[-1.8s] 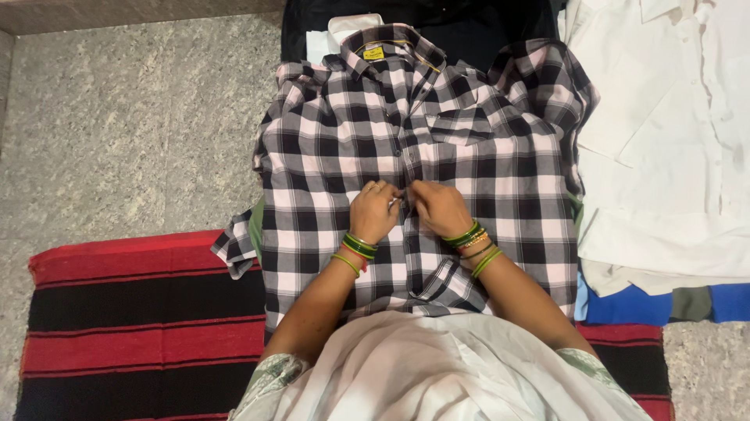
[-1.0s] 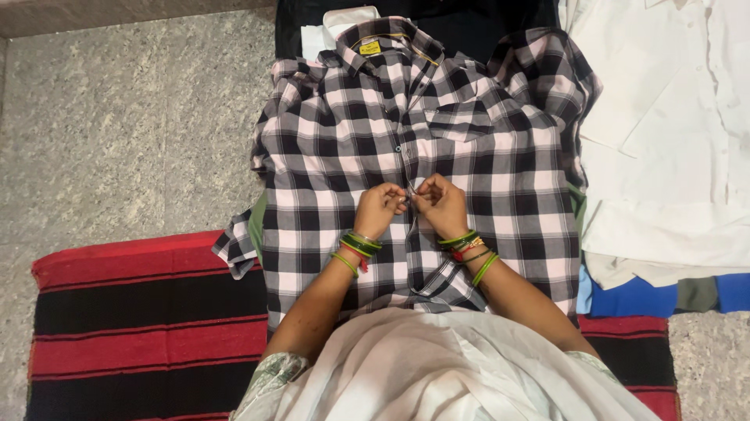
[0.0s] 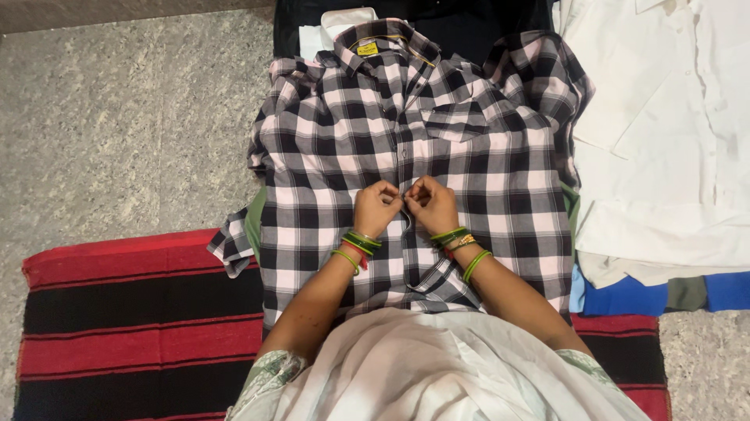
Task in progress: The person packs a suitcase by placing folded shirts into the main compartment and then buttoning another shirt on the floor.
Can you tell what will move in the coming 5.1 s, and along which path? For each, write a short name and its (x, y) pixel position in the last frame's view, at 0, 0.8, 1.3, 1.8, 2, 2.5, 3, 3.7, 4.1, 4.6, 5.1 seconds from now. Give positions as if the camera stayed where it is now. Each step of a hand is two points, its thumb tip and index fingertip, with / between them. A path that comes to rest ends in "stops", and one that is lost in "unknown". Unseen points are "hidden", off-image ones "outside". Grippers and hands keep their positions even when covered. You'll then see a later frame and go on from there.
pink and black plaid shirt: (408, 177) (409, 179) (409, 180) (406, 183) (406, 183) (398, 199) (403, 221) (400, 208) (401, 206) stops
left hand: (399, 198)/(397, 193) (395, 197)/(391, 182) (396, 198)/(393, 184) (385, 199)/(384, 181) (312, 197)/(300, 183) (259, 248)/(260, 234) (321, 237)/(313, 217) (384, 188)/(382, 179) (385, 184)/(383, 182) (390, 183)/(390, 180) (391, 185)/(394, 182)
right hand: (407, 198)/(415, 195) (408, 197)/(408, 192) (406, 200)/(409, 192) (433, 185)/(438, 177) (519, 187)/(533, 176) (558, 244)/(561, 231) (489, 243)/(492, 214) (406, 193)/(393, 175) (399, 195)/(402, 188) (400, 186)/(414, 163) (408, 187)/(412, 166)

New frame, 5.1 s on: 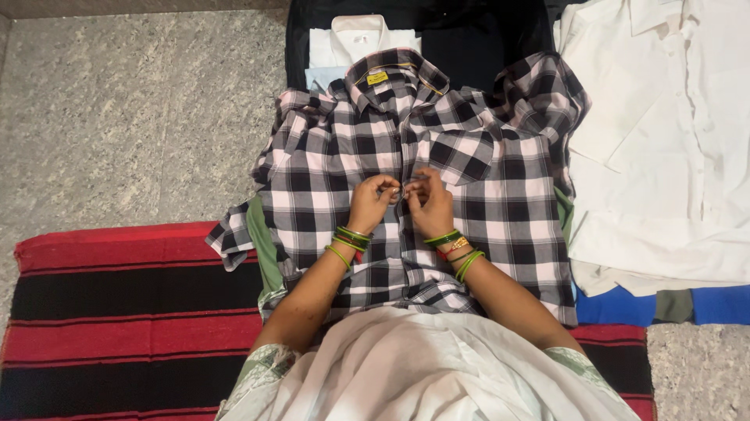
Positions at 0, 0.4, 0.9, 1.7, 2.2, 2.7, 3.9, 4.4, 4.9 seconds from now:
pink and black plaid shirt: (408, 206) (408, 205) (408, 205) (408, 205) (403, 207) (403, 204) (402, 192) stops
left hand: (395, 188)/(397, 185) (394, 190)/(398, 187) (400, 191)/(399, 187) (397, 190)/(394, 180) (398, 196)/(394, 190) (386, 156)/(386, 151) (391, 140)/(393, 140) stops
right hand: (411, 191)/(417, 170) (407, 194)/(421, 171) (402, 193)/(416, 177) (409, 187)/(416, 175) (389, 169)/(407, 138) (405, 147)/(415, 142) (405, 139)/(412, 132) (403, 145)/(409, 136) (403, 147)/(409, 133)

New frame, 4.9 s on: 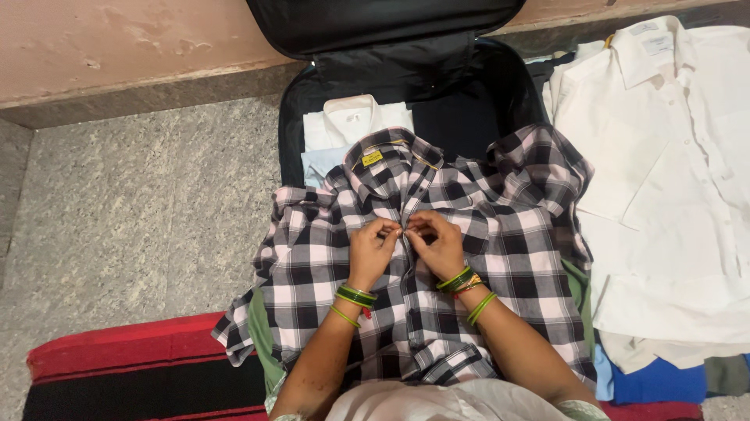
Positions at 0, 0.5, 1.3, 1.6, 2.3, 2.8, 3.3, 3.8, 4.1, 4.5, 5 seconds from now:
pink and black plaid shirt: (411, 280) (411, 280) (412, 282) (412, 282) (414, 285) (421, 288) (425, 314) (423, 307) (419, 306) (417, 299) (419, 293)
left hand: (399, 230)/(398, 227) (401, 232)/(398, 229) (393, 233)/(387, 223) (395, 234)/(389, 224) (402, 242)/(402, 238) (421, 311)/(424, 273) (439, 385)/(441, 345) (435, 364)/(442, 337) (384, 238)/(387, 219) (370, 197)/(364, 185) (392, 249)/(390, 226)
right hand: (408, 232)/(412, 218) (405, 234)/(412, 220) (400, 237)/(405, 224) (405, 236)/(407, 225) (410, 234)/(409, 225) (430, 267)/(434, 251) (429, 321)/(433, 296) (421, 253)/(422, 224) (402, 267)/(403, 237) (416, 259)/(416, 230) (435, 220)/(443, 180)

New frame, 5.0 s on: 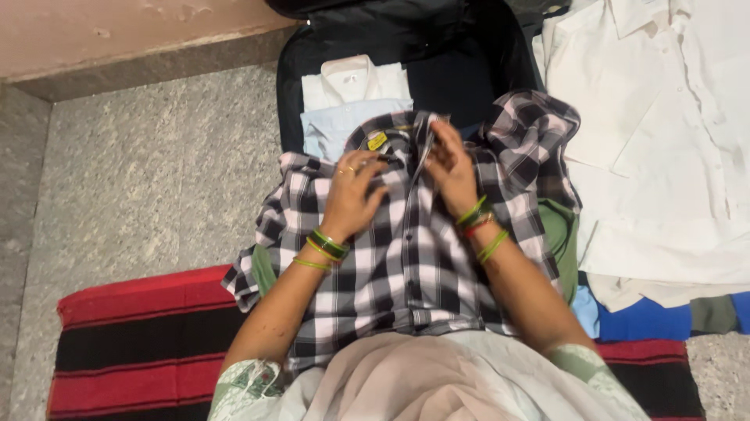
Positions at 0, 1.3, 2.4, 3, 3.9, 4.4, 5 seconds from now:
pink and black plaid shirt: (412, 232) (406, 224) (420, 220) (422, 221) (425, 211) stops
left hand: (386, 189)/(382, 167) (361, 326)/(378, 290) (351, 250)/(352, 220) (371, 300)/(381, 291) (376, 266)/(379, 273) (380, 274)/(383, 277) (388, 292)/(391, 300)
right hand: (428, 164)/(434, 123) (481, 298)/(488, 259) (453, 281)/(449, 266) (457, 275)/(459, 263) (493, 254)/(500, 234) (499, 250)/(507, 233) (467, 297)/(463, 286)

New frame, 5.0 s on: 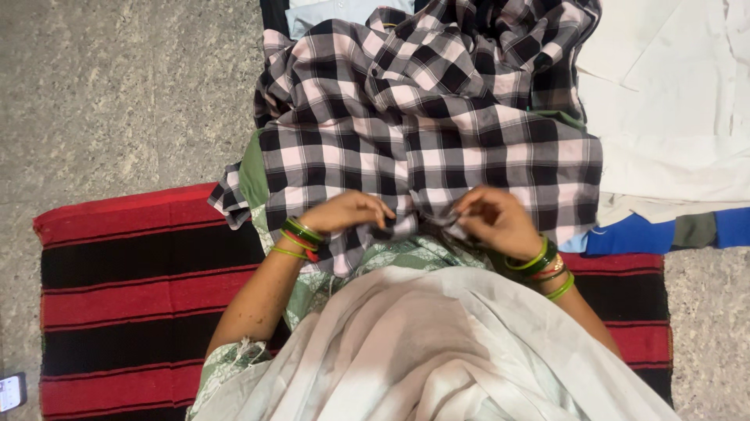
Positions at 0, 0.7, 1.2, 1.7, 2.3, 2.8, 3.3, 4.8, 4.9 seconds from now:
pink and black plaid shirt: (418, 132) (413, 133) (411, 132) (407, 134) (411, 131) (412, 130) (406, 131) stops
left hand: (378, 215)/(380, 224) (406, 196)/(408, 179) (408, 192)/(406, 185) (411, 187)/(410, 184) (413, 181)/(412, 178) (406, 215)/(406, 212) (397, 177)/(389, 156) (399, 195)/(392, 192) (399, 192)/(391, 189)
right hand: (462, 220)/(459, 209) (471, 229)/(455, 207) (421, 203)/(423, 186) (418, 183)/(424, 183) (425, 171)/(431, 169) (397, 177)/(409, 160) (410, 168)/(412, 171) (394, 166)/(392, 148) (394, 163)/(393, 150)

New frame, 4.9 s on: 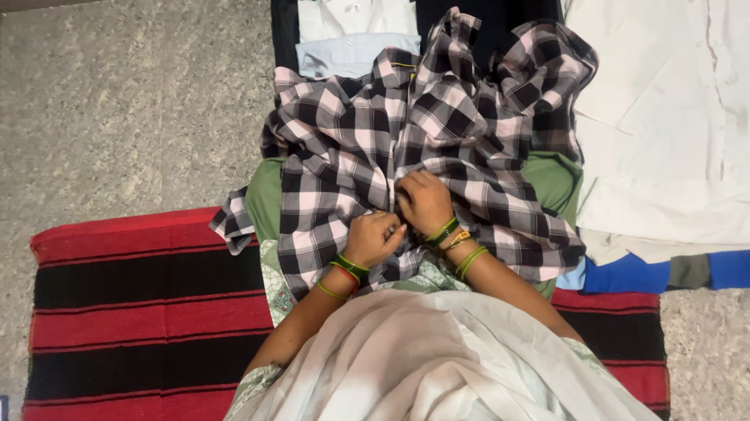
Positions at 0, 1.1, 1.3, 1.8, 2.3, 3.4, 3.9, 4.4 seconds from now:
pink and black plaid shirt: (408, 171) (408, 166) (406, 165) (408, 164) (401, 192) (407, 182) stops
left hand: (403, 226)/(396, 222) (397, 203)/(389, 203) (398, 203)/(390, 203) (396, 202)/(388, 203) (291, 235)/(281, 230) (395, 185)/(393, 162) (398, 189)/(397, 159) (399, 189)/(399, 158)
right hand: (399, 198)/(399, 185) (409, 199)/(413, 198) (408, 198)/(413, 199) (419, 184)/(423, 182) (522, 223)/(542, 196) (400, 175)/(406, 165) (400, 173)/(414, 163) (411, 171)/(414, 168)

